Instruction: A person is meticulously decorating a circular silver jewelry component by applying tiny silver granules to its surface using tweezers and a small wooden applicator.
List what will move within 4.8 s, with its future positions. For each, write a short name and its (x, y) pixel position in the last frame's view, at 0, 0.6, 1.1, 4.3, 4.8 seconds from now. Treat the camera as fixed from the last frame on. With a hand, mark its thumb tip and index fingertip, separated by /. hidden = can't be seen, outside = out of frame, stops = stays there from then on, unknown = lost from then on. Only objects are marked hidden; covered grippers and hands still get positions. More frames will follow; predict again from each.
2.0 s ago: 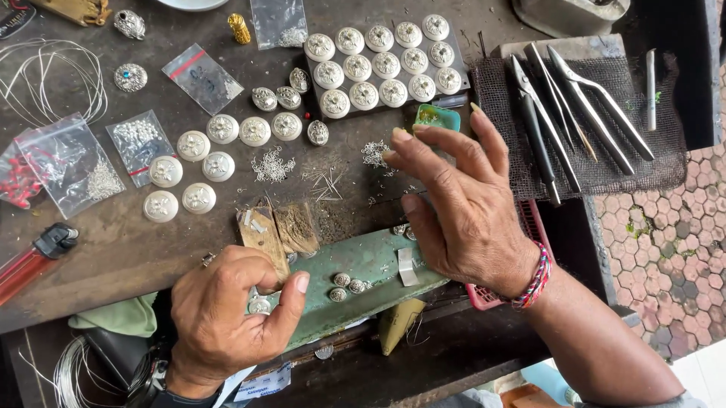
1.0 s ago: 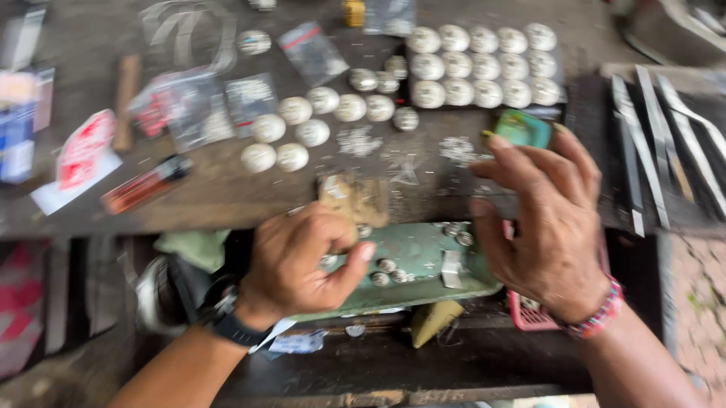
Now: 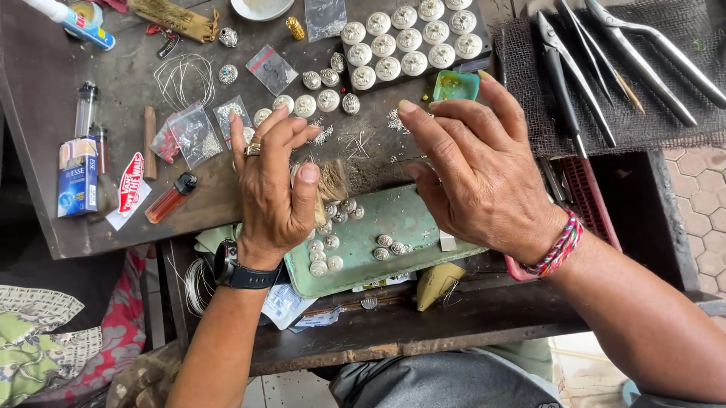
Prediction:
left hand: (309, 171)/(306, 129) (299, 172)/(308, 142) (308, 174)/(316, 140) unknown
right hand: (412, 159)/(408, 107) (407, 160)/(403, 109) (405, 159)/(401, 109) outside outside

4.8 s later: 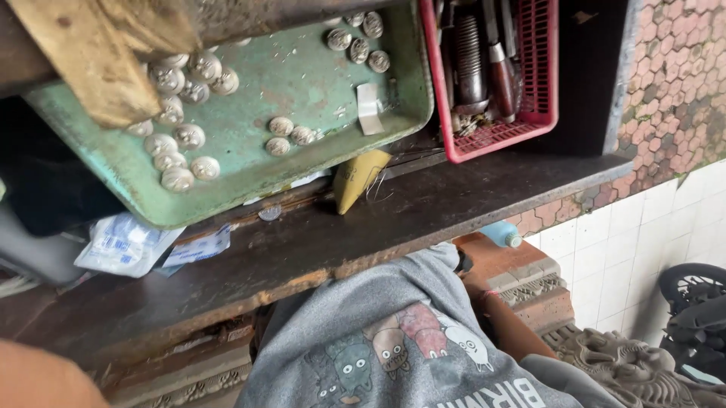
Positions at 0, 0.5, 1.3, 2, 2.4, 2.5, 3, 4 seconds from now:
olive green waist bag: hidden (568, 275) (550, 312) (507, 279) (485, 258) (484, 257) (501, 259) (509, 287)
right hand: (450, 279)/(462, 287) (577, 234)/(570, 235) (569, 241)/(553, 247) (512, 302)/(500, 269) (587, 251)/(612, 259) (525, 256)/(549, 231) (542, 231)/(530, 229) (491, 313)/(495, 307)

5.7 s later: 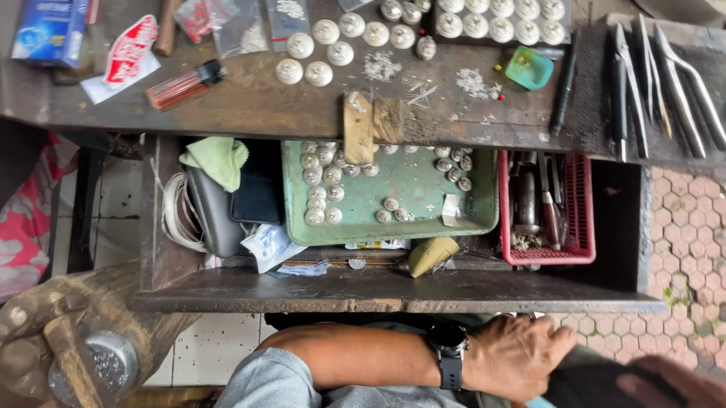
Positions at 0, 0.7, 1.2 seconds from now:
olive green waist bag: (596, 383) (690, 396) (585, 388)
left hand: (543, 359)/(555, 347) (618, 391)/(626, 364) (582, 395)/(560, 394)
right hand: (626, 372)/(629, 366) outside (637, 367)/(636, 362)

